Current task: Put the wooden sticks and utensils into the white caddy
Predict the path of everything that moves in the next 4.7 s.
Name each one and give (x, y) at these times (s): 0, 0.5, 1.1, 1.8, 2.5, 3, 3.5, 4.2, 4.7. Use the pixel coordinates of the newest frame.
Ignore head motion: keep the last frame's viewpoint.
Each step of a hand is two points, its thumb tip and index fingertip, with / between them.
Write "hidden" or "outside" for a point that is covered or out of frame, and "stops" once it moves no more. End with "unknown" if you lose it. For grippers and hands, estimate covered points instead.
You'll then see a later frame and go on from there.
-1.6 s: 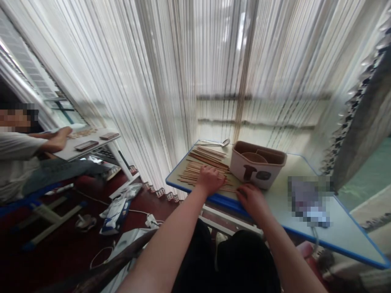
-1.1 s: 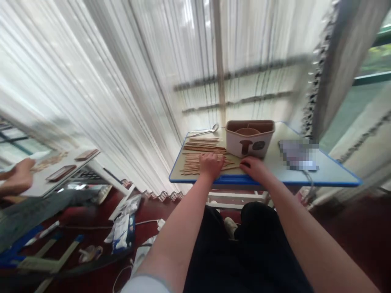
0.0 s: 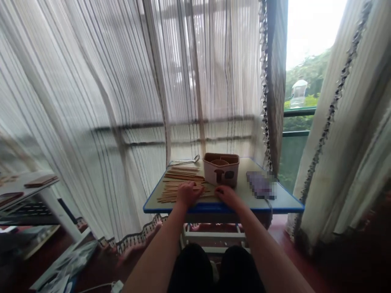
wooden stick: (208, 185) (204, 181) (212, 174) (213, 172) (212, 177) (212, 177) (217, 171) (216, 161) (211, 156)
left hand: (202, 187)/(196, 187) (193, 179)/(190, 171) (207, 163)/(205, 158) (211, 166)/(210, 157) (205, 165)/(206, 160) (201, 164)/(201, 158) (202, 165)/(203, 160) (201, 163)/(202, 159) (206, 162)/(209, 160)

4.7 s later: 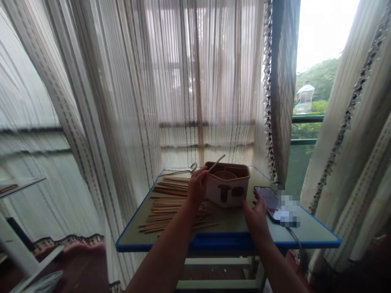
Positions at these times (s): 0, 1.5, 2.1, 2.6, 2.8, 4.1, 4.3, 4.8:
wooden stick: (213, 166) (210, 156) (214, 154) (208, 159) (206, 162) (196, 160) stops
left hand: (207, 174)/(210, 171) (197, 170)/(199, 170) (201, 173)/(198, 164) (202, 174)/(199, 167) (198, 174)/(199, 168) (197, 174)/(198, 168) stops
right hand: (244, 198)/(254, 191) (216, 135)/(214, 136) (224, 134)/(221, 135) (211, 144)/(210, 144) (210, 148)/(208, 147) (197, 156)/(193, 153) (197, 157)/(193, 153) (209, 155)/(208, 152)

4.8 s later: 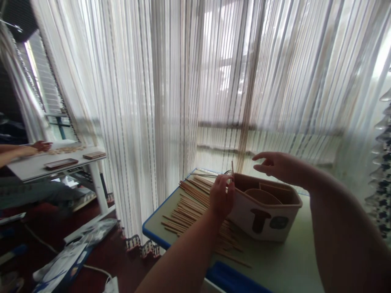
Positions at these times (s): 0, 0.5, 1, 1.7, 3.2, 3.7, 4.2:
white caddy with brown compartments: (264, 208) (264, 208) (264, 208) (264, 208) (264, 208) (258, 207) (253, 205)
wooden stick: hidden hidden hidden hidden (196, 201) (222, 148) (222, 150)
left hand: (230, 183)/(234, 178) (233, 176)/(231, 165) (210, 227)/(209, 221) (212, 232)/(210, 231) (204, 209)/(208, 206) (226, 170)/(228, 169) (229, 174)/(231, 174)
right hand: (254, 166)/(252, 162) (256, 174)/(252, 171) (250, 205)/(249, 189) (236, 243)/(236, 242) (278, 231)/(266, 237) unknown

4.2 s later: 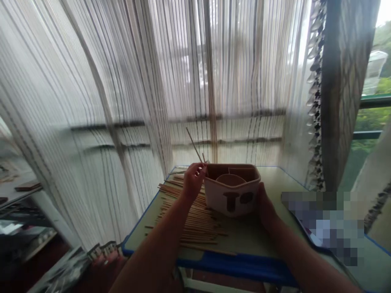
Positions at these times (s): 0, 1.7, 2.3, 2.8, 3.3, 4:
wooden stick: (194, 146) (231, 165) stops
wooden stick: hidden (212, 259) (212, 259) (212, 259) (212, 254) (217, 251)
left hand: (205, 168)/(207, 167) (202, 168)/(203, 167) (205, 189)/(206, 188) (187, 172)/(188, 172) (200, 254)/(204, 248) (207, 248)/(206, 244)
right hand: (260, 185)/(245, 187) (258, 187)/(252, 179) (258, 186)/(252, 190) stops

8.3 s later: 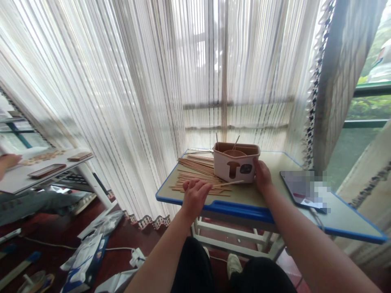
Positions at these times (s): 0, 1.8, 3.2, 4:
wooden stick: (225, 184) (206, 125) (218, 139) (218, 139)
left hand: (210, 188)/(214, 185) (205, 122)/(207, 122) (213, 141)/(215, 141) (218, 190)/(219, 181)

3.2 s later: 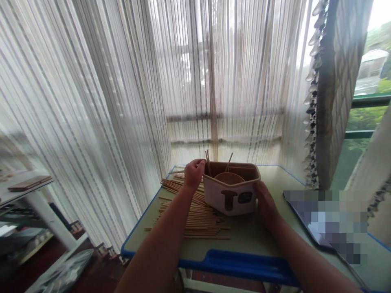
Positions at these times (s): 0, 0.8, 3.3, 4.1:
white caddy with brown compartments: (232, 188) (222, 186) (235, 184) (232, 185)
wooden stick: hidden hidden (207, 168) (208, 155)
left hand: (203, 160)/(205, 159) (211, 230)/(212, 216) (209, 173)/(215, 161) (207, 152)/(206, 147)
right hand: (253, 183)/(248, 180) (236, 187)/(238, 178) (253, 194)/(247, 181) (254, 194)/(247, 181)

